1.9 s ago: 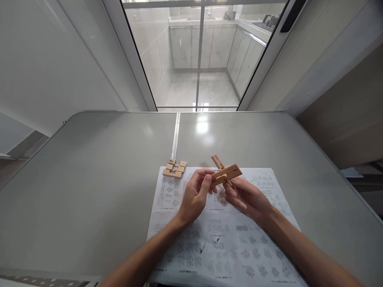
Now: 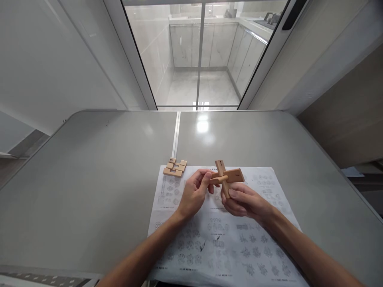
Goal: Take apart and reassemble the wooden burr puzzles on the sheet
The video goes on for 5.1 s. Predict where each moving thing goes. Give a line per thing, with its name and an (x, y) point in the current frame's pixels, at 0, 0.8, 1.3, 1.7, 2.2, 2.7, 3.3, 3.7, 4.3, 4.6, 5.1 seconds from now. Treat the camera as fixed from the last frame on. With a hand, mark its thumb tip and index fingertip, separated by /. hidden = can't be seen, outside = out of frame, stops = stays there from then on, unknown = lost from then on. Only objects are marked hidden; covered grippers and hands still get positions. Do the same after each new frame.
brown flat-slat wooden cross puzzle: (226, 177) (264, 157) stops
pale notched-block wooden burr puzzle: (175, 167) (175, 167) (175, 167) (175, 167) (181, 167) (190, 168) (214, 193) (211, 190) (214, 187) (214, 182) (216, 183)
left hand: (213, 172)/(215, 176) (214, 176)/(216, 177) (210, 179)/(215, 178) (191, 168)/(187, 157) (187, 165)/(178, 153) (195, 170)/(192, 155) (220, 202)/(229, 179) (216, 207)/(213, 175) (213, 203)/(209, 175) (215, 202)/(211, 174) (215, 199)/(211, 172)
right hand: (228, 191)/(226, 203) (258, 157)/(255, 163) (263, 156)/(261, 162) (255, 158)/(252, 163) (242, 163)/(246, 173) (226, 171)/(228, 179) (222, 176)/(223, 181) (219, 185)/(220, 180) (221, 203)/(221, 181) (220, 198)/(221, 177) (218, 194)/(217, 169)

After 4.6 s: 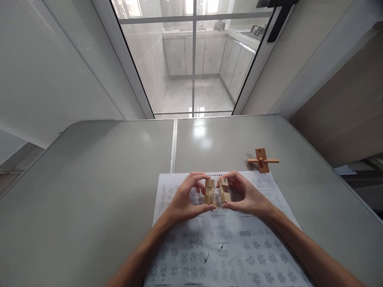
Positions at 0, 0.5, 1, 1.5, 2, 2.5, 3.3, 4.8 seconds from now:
pale notched-block wooden burr puzzle: (215, 192) (217, 192) (220, 192) (218, 196) (218, 199) (221, 198) (223, 195) (228, 199)
left hand: (217, 210)/(212, 181) (217, 206)/(211, 179) (215, 203)/(212, 178) (218, 202)/(216, 187) (220, 202)/(219, 189) (217, 202)/(224, 190) (228, 213)/(220, 183) (230, 219)/(223, 189)
right hand: (222, 205)/(222, 183) (220, 201)/(217, 176) (217, 206)/(218, 186) (215, 204)/(226, 195) (213, 206)/(226, 198) (214, 205)/(228, 198) (225, 186)/(228, 199) (224, 189)/(234, 202)

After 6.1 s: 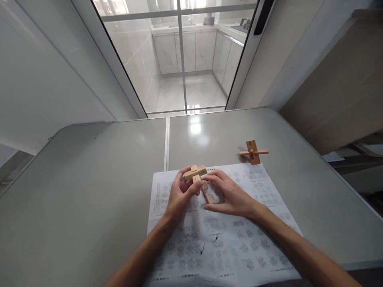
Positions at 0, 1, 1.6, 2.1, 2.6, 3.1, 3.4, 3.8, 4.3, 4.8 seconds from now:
pale notched-block wooden burr puzzle: (196, 175) (208, 182) (211, 184) (214, 189) (218, 193) (212, 188) (213, 189) (213, 191) (228, 157) (238, 157)
left hand: (200, 180)/(195, 169) (216, 198)/(205, 171) (219, 201)/(209, 175) (220, 205)/(214, 179) (223, 209)/(221, 185) (221, 208)/(212, 178) (222, 210)/(213, 179) (219, 204)/(212, 181) (209, 186)/(202, 170) (210, 185)/(204, 174)
right hand: (206, 207)/(201, 181) (219, 202)/(205, 179) (217, 193)/(205, 184) (218, 194)/(212, 187) (213, 206)/(215, 192) (217, 184)/(217, 188) (217, 183)/(231, 194) (216, 180)/(228, 200) (229, 160)/(222, 171) (236, 157)/(233, 162)

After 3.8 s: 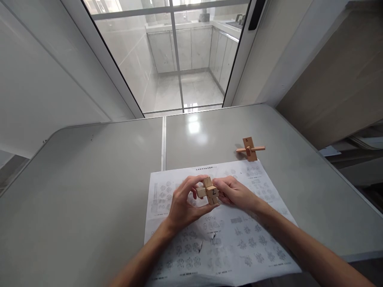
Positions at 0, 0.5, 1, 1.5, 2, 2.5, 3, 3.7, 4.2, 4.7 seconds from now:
pale notched-block wooden burr puzzle: (209, 191) (223, 156) (234, 155) stops
left hand: (215, 203)/(208, 180) (206, 185)/(198, 169) (206, 184)/(201, 173) (206, 185)/(205, 179) (208, 187)/(210, 188) stops
right hand: (212, 179)/(224, 199) (224, 159)/(218, 169) (232, 155)/(229, 160) (223, 160)/(219, 167) (214, 168)/(218, 176) stops

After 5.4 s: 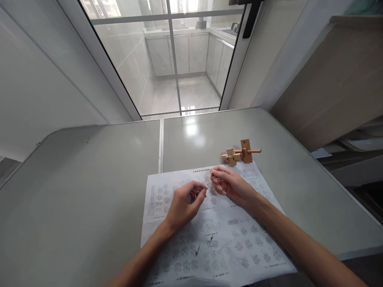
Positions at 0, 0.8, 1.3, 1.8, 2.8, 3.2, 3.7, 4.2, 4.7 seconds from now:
brown flat-slat wooden cross puzzle: (247, 151) (247, 151) (247, 150) (247, 150) (237, 155) (209, 178) (206, 182) (201, 183) (201, 185)
flat slotted wooden puzzle piece: hidden hidden hidden hidden hidden (206, 181) (204, 186) (200, 188) (199, 190)
left hand: (206, 190)/(207, 192) (206, 190)/(207, 193) (206, 190)/(207, 192) (206, 191)/(207, 192) (207, 191)/(207, 192) (206, 190)/(206, 185) (207, 195)/(196, 174) (205, 197)/(201, 172) (208, 200)/(198, 170)
right hand: (212, 171)/(216, 178) (247, 151)/(249, 166) (249, 151)/(251, 164) (246, 150)/(249, 160) (228, 165)/(237, 184) (211, 192)/(225, 200) (209, 194)/(224, 204) (205, 197)/(217, 207) (204, 196)/(212, 204)

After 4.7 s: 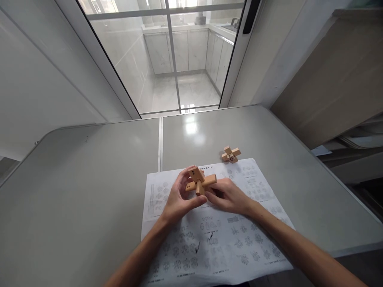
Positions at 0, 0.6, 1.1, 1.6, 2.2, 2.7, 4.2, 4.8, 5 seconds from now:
brown flat-slat wooden cross puzzle: (200, 183) (200, 183) (201, 182) (208, 172) (211, 167) (210, 169) (202, 177) (202, 178) (202, 180)
flat slotted wooden puzzle piece: (199, 188) (200, 188) (199, 187) (191, 177) (183, 175) (180, 175) (177, 172) stops
left hand: (207, 198)/(197, 168) (209, 198)/(200, 171) (208, 198)/(201, 171) (199, 189)/(192, 165) (190, 181)/(178, 163) (189, 179)/(180, 161) (203, 190)/(200, 180) stops
right hand: (203, 194)/(212, 202) (204, 192)/(210, 203) (204, 191)/(211, 202) (208, 183)/(215, 196) (210, 178)/(214, 189) (209, 180)/(211, 190) (207, 187)/(207, 176) (207, 187)/(209, 178) (207, 187)/(210, 180)

